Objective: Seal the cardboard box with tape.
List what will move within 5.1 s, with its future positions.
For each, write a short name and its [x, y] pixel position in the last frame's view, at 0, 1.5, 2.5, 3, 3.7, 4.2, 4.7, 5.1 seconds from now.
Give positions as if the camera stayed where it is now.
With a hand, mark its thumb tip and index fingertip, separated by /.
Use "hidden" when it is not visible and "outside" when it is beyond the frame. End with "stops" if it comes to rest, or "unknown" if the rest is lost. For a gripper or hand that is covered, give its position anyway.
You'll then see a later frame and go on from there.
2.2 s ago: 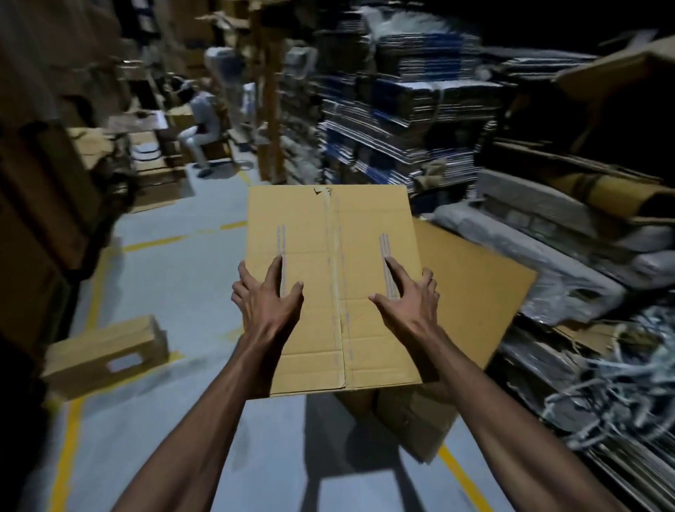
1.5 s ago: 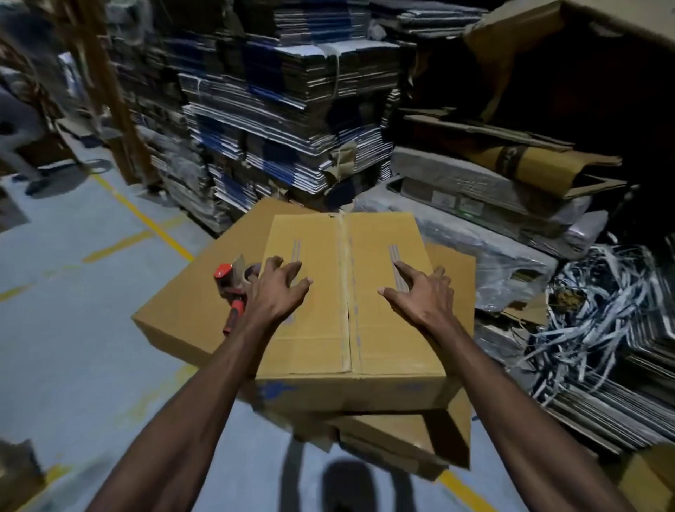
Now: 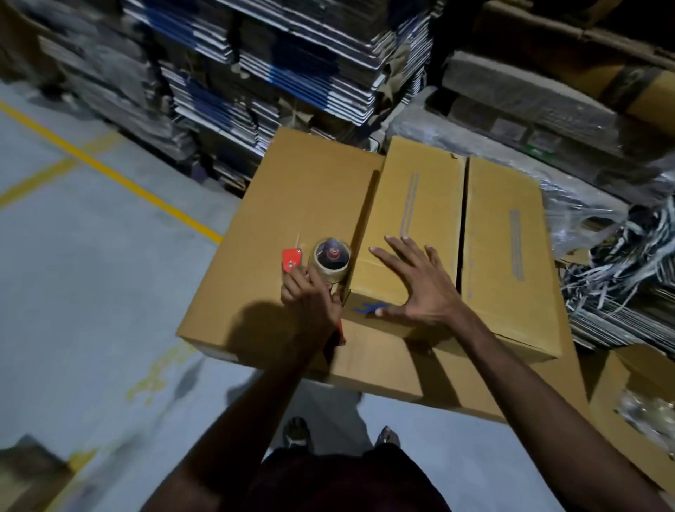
small brown cardboard box: [460, 248] [414, 220] [430, 220] [429, 235] [452, 233] stops
red tape dispenser with tape roll: [316, 269] [258, 158] [442, 140] [495, 149] [525, 137] [578, 146] [587, 154] [505, 183]
left hand: [336, 305]/[311, 281] [276, 198]/[269, 200] [447, 179]/[438, 184] [489, 194]/[472, 194] [510, 181]/[493, 184] [534, 194]/[521, 189] [522, 196]/[533, 195] [454, 213]/[457, 207]
right hand: [372, 311]/[377, 245] [290, 204]/[331, 177] [474, 188]/[482, 171] [487, 225]/[505, 212] [518, 200]/[524, 189] [547, 226]/[514, 220] [555, 204]/[543, 203] [571, 210]/[570, 220]

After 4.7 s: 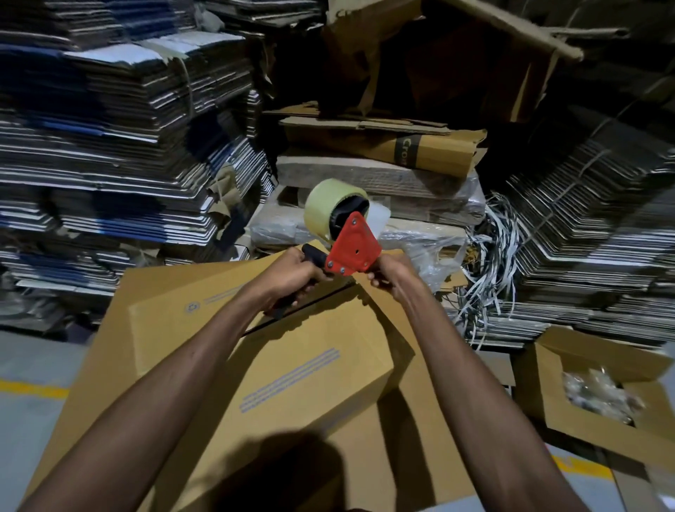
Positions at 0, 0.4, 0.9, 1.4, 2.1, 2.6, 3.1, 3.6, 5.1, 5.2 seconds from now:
small brown cardboard box: [264, 343] [264, 343] [264, 343] [264, 343] [264, 343] [264, 343] [274, 336] [277, 331] [268, 339] [268, 338]
red tape dispenser with tape roll: [342, 238] [306, 275] [296, 294] [296, 296] [295, 298] [295, 299] [314, 287] [316, 285] [218, 312] [218, 312]
left hand: [327, 279]/[329, 280] [279, 315]/[274, 312] [272, 331]/[271, 331] [273, 333]/[269, 332] [274, 335]/[272, 333] [273, 336]/[268, 336] [285, 309]/[275, 310] [280, 307]/[271, 304] [189, 338]/[171, 340] [188, 338]/[171, 341]
right hand: [375, 267]/[365, 270] [395, 264]/[399, 273] [371, 266]/[379, 278] [369, 275]/[375, 284] [368, 282]/[371, 290] [360, 280]/[360, 295] [358, 284]/[370, 290] [356, 287]/[379, 286] [310, 306]/[305, 306] [309, 304]/[305, 304]

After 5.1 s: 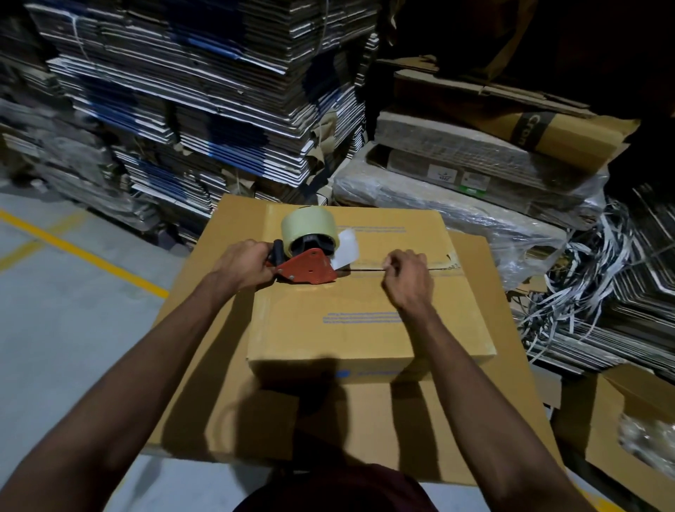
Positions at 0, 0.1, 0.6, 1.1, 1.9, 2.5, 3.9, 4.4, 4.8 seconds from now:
small brown cardboard box: [364, 287] [364, 287] [363, 286] [377, 272] [380, 261] [379, 261] [377, 236] stops
red tape dispenser with tape roll: [308, 251] [309, 251] [307, 251] [323, 248] [307, 251] [257, 257] [282, 287] [292, 281] [305, 292]
left hand: [279, 268]/[265, 266] [278, 268]/[265, 266] [276, 269]/[267, 267] [295, 270]/[287, 268] [279, 269]/[264, 270] [229, 283]/[212, 284] [261, 330]/[264, 324] [270, 313]/[270, 316] [268, 311]/[256, 310]
right hand: [392, 269]/[387, 268] [392, 267]/[387, 266] [402, 264]/[422, 259] [399, 239]/[401, 218] [350, 256]/[350, 250] [333, 265]/[335, 253] [323, 291]/[326, 249] [272, 274]/[324, 235] [289, 301]/[324, 264]

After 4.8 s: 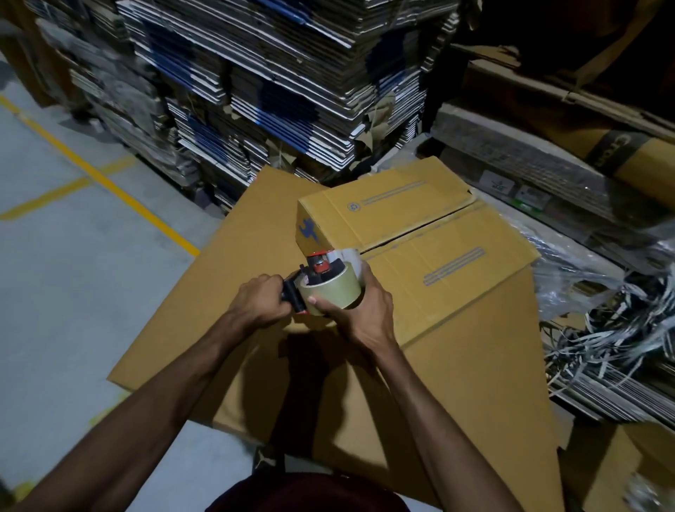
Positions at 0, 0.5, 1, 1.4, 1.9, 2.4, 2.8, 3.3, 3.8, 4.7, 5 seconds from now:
small brown cardboard box: [417, 241] [415, 239] [414, 242] [416, 262] [418, 265] [417, 265] [418, 266] [420, 266] [421, 262] [413, 258] [414, 258]
red tape dispenser with tape roll: [327, 283] [290, 280] [267, 267] stops
left hand: [287, 297]/[276, 294] [266, 306]/[254, 308] [276, 300]/[264, 288] [317, 239]/[306, 242] [337, 243]/[341, 241] [372, 243]/[366, 243] [410, 250]/[409, 249] [363, 248]/[372, 243] [322, 247]/[306, 240] [324, 239]/[319, 236] [324, 241]/[323, 236]
right hand: [312, 296]/[354, 262] [324, 307]/[339, 283] [356, 307]/[343, 273] [302, 288]/[309, 258] [421, 252]/[415, 251] [466, 249]/[461, 250] [462, 245]/[458, 249] [455, 249]/[454, 245] [344, 245]/[341, 248] [347, 233]/[353, 187] [348, 234]/[350, 182]

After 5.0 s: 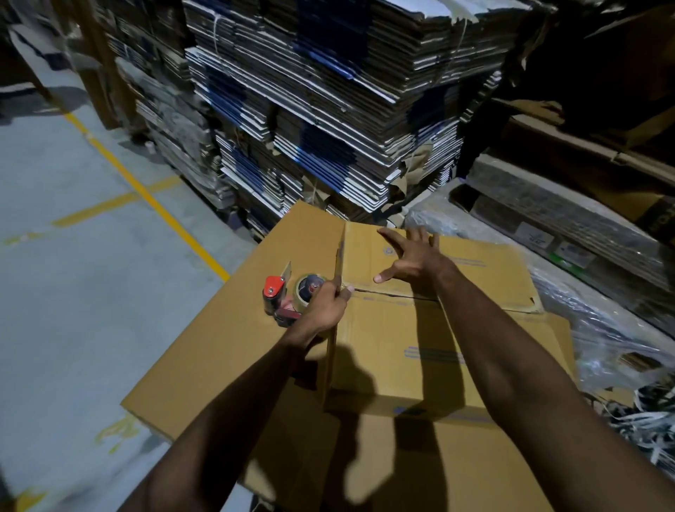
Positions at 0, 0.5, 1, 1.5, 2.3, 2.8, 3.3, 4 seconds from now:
small brown cardboard box: [445, 315] [448, 363] [459, 380] [466, 371] [455, 374] stops
red tape dispenser with tape roll: [291, 299] [291, 299] [293, 294] [294, 294] [334, 241] [351, 239] [381, 225] [389, 237]
left hand: [351, 286]/[350, 280] [377, 288]/[384, 285] [322, 307]/[319, 312] [299, 318]/[294, 324] [357, 286]/[345, 294] [370, 287]/[355, 293] [381, 281]/[375, 281] [371, 287]/[365, 281]
right hand: [376, 280]/[383, 227] [408, 300]/[439, 259] [361, 312]/[368, 285] [331, 323]/[340, 320] [392, 247]/[380, 220] [420, 302]/[425, 291] [423, 267]/[389, 292] [420, 251]/[417, 252]

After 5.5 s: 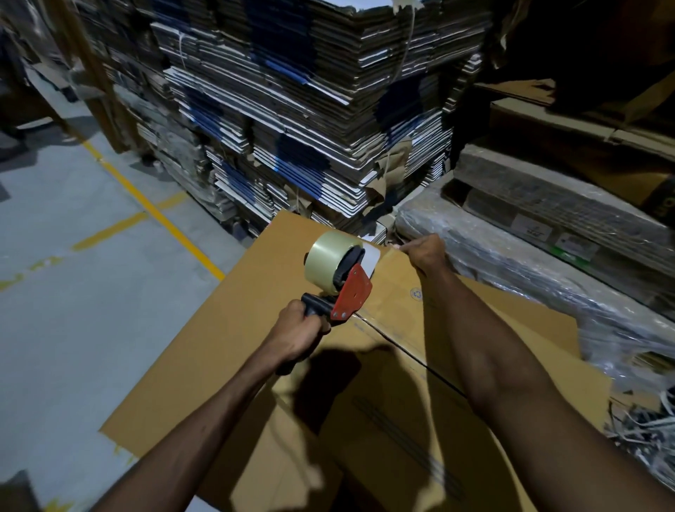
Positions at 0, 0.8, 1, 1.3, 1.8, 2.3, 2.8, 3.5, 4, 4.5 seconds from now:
small brown cardboard box: [432, 385] [437, 385] [436, 387] [442, 387] [448, 407] [423, 419] [428, 412] [406, 476] [406, 476] [401, 463]
red tape dispenser with tape roll: [340, 280] [335, 280] [333, 287] [296, 327] [279, 340] [246, 369] [208, 421] [226, 427] [218, 433] [184, 394]
left hand: [326, 324]/[325, 322] [314, 319]/[321, 331] [305, 325]/[315, 337] [260, 371]/[275, 379] [244, 389]/[257, 396] [216, 414]/[221, 427] [175, 471]/[173, 486] [195, 463]/[179, 473] [186, 470]/[172, 484] [164, 434]/[155, 452]
right hand: [397, 252]/[404, 253] [371, 265]/[397, 266] [373, 264]/[398, 268] [372, 264]/[402, 266] [333, 335]/[323, 335] [307, 359]/[316, 349] [301, 361]/[320, 337] [195, 450]/[256, 395] [182, 455]/[245, 401] [299, 450]/[294, 391]

